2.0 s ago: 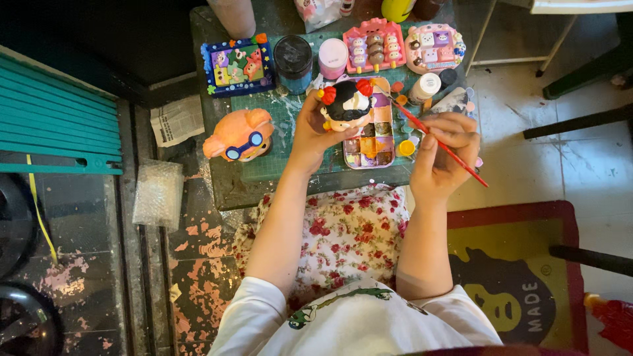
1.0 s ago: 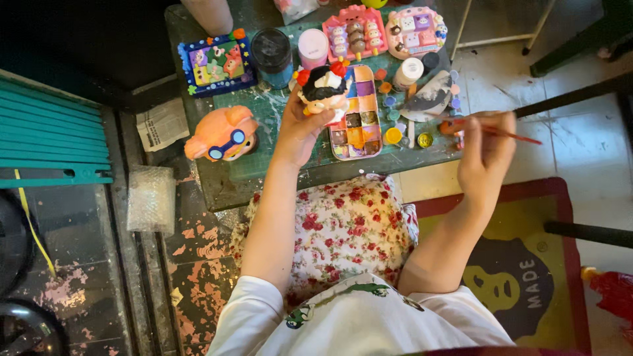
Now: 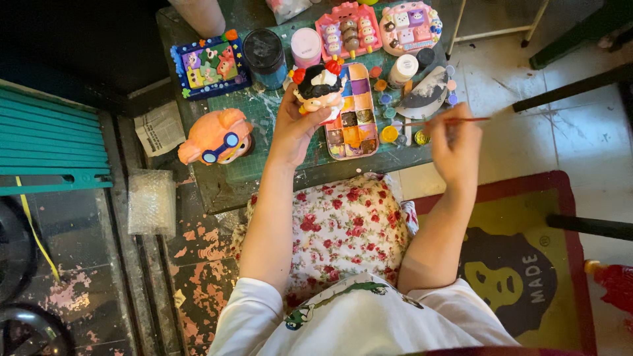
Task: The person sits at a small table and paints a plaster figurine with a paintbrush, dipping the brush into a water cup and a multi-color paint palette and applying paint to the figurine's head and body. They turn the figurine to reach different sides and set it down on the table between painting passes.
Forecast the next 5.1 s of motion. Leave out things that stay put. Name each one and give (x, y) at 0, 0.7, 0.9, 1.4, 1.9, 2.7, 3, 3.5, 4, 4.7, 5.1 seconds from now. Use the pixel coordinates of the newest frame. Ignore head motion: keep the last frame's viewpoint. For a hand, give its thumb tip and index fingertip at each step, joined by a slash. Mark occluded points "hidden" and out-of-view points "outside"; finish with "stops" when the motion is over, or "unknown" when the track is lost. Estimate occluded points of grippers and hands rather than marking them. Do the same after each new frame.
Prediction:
black-haired plaster figurine with red buns: (319, 90) (333, 104) (333, 101) (330, 112) (333, 114) (333, 113) (333, 113) (336, 104) stops
red paintbrush: (445, 122) (439, 129) (445, 133) (442, 137) (435, 140) (435, 139) (437, 140) (458, 124) (443, 137) (428, 137) (442, 133)
left hand: (326, 113)/(313, 78) (340, 133)/(322, 92) (337, 122)/(315, 91) (329, 118)/(326, 125) (334, 122)/(332, 130) (333, 121)/(331, 128) (332, 119)/(331, 125) (338, 130)/(329, 92) (343, 129)/(325, 94) (335, 124)/(320, 94) (339, 126)/(320, 92)
right hand: (436, 119)/(438, 122) (443, 127)/(453, 128) (447, 127)/(456, 133) (442, 129)/(453, 137) (431, 131)/(443, 138) (432, 130)/(443, 137) (435, 131)/(447, 137) (467, 124)/(473, 127) (441, 129)/(452, 134) (422, 127)/(434, 133) (444, 127)/(454, 132)

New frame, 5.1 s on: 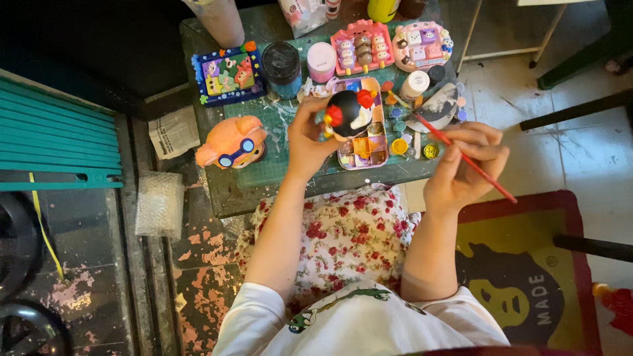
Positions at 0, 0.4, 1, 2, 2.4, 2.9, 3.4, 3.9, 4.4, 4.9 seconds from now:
red paintbrush: (452, 147) (452, 139) (441, 145) (430, 140) (430, 139) (430, 139) (448, 139) (443, 148) (441, 149) (445, 146)
left hand: (349, 137)/(332, 103) (343, 139)/(336, 102) (348, 142)/(339, 98) (328, 131)/(338, 119) (328, 132)/(340, 120) (328, 134)/(339, 122) (346, 139)/(337, 100) (351, 142)/(341, 102) stops
right hand: (454, 141)/(464, 147) (461, 137)/(466, 144) (442, 138)/(449, 147) (435, 136)/(441, 141) (432, 134)/(439, 140) (433, 135)/(439, 140) (454, 136)/(460, 141) (436, 137)/(449, 142) (436, 138)/(451, 145) (440, 135)/(452, 142)

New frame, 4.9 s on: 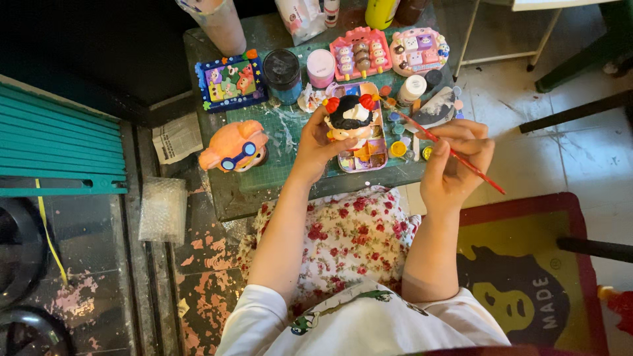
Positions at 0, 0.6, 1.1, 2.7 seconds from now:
black-haired plaster figurine with red buns: (349, 119) (344, 110) (331, 101) (307, 133)
red paintbrush: (443, 147) (471, 129) (438, 110) hidden
left hand: (353, 143)/(343, 105) (347, 129)/(340, 104) (339, 115)/(326, 102) (318, 139)/(298, 114)
right hand: (437, 137)/(449, 144) (476, 126)/(479, 133) (447, 114)/(450, 112) unknown

